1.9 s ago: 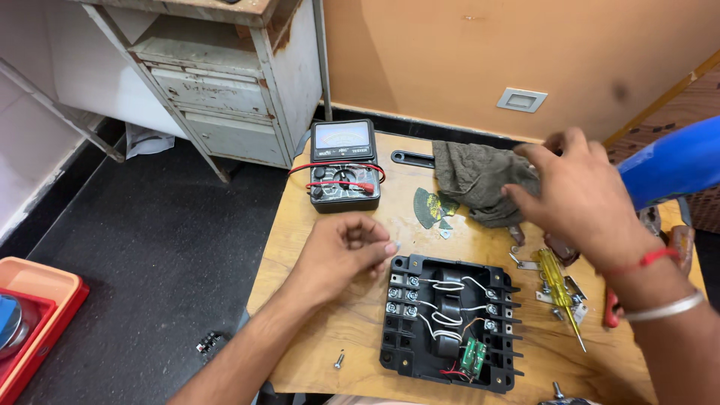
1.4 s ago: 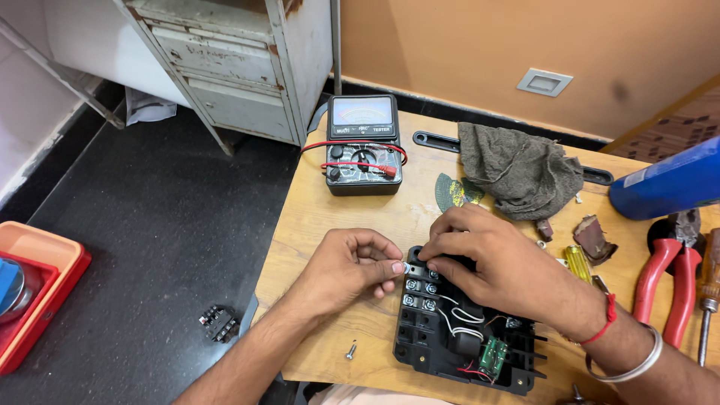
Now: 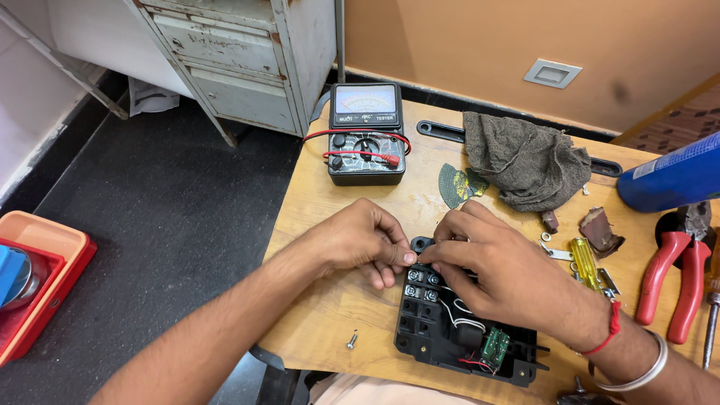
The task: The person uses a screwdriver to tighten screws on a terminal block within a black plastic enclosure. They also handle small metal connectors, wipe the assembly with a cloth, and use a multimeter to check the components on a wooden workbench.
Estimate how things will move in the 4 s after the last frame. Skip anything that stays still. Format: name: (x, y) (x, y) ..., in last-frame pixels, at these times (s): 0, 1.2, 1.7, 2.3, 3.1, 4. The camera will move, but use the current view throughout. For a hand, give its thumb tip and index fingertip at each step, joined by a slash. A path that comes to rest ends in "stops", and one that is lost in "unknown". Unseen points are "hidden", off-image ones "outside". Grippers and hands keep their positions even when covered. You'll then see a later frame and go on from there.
amber-handled screwdriver: (716, 283) (716, 283) (716, 283) (709, 256) (549, 190) (488, 237)
right hand: (440, 273)/(427, 266) (445, 287)/(419, 265) (471, 288)/(423, 258) (705, 274)/outside (504, 210)/(670, 105) (471, 243)/(573, 173)

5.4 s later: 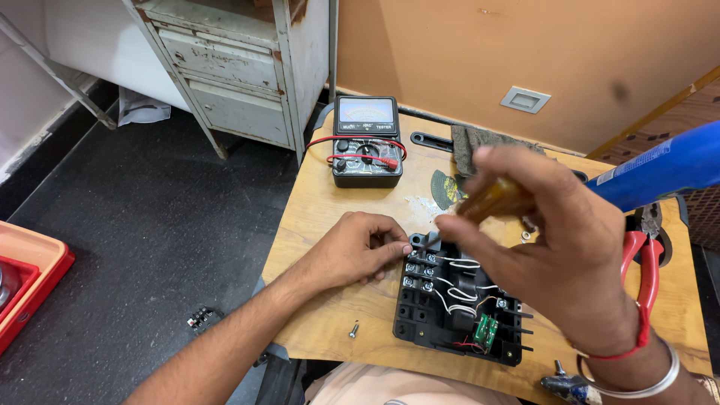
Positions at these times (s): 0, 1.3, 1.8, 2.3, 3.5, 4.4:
amber-handled screwdriver: (481, 206) (470, 203) (474, 189) (470, 189) (462, 183) (451, 200)
left hand: (409, 251)/(404, 256) (453, 247)/(466, 210) (447, 232)/(457, 196) (462, 240)/(475, 218) (476, 225)/(469, 195) (449, 224)/(467, 203)
right hand: (454, 222)/(485, 152) (432, 202)/(471, 160) (439, 202)/(482, 172) (450, 191)/(471, 158) (450, 188)/(515, 166) (474, 198)/(442, 162)

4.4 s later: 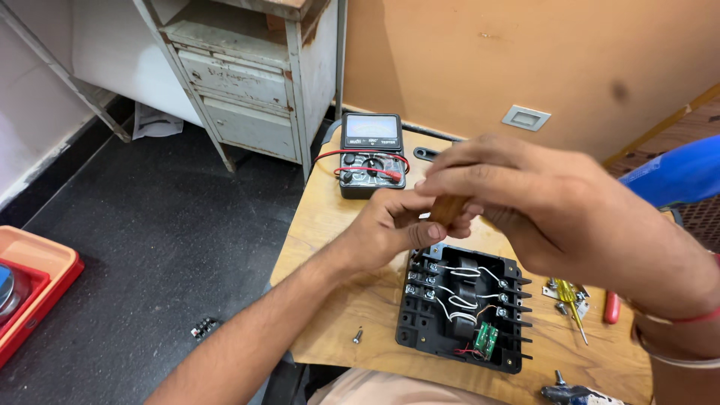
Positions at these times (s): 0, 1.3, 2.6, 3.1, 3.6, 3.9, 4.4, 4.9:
amber-handled screwdriver: (446, 211) (470, 205) (454, 235) (456, 209) (453, 217) (430, 220) (419, 214) (489, 219)
black plastic enclosure with terminal block: (461, 307) (461, 307) (461, 307) (461, 307) (428, 329) (434, 323) (431, 330) (435, 319)
left hand: (447, 235)/(465, 216) (442, 236)/(459, 208) (444, 218)/(456, 216) (448, 238)/(462, 223) (448, 264)/(457, 232) (403, 361)/(398, 239) (395, 373)/(397, 247) (396, 365)/(394, 245)
right hand: (468, 211)/(439, 178) (447, 213)/(478, 184) (453, 204)/(452, 183) (469, 215)/(445, 181) (447, 226)/(457, 193) (431, 236)/(422, 200) (417, 225)/(411, 174) (473, 223)/(521, 182)

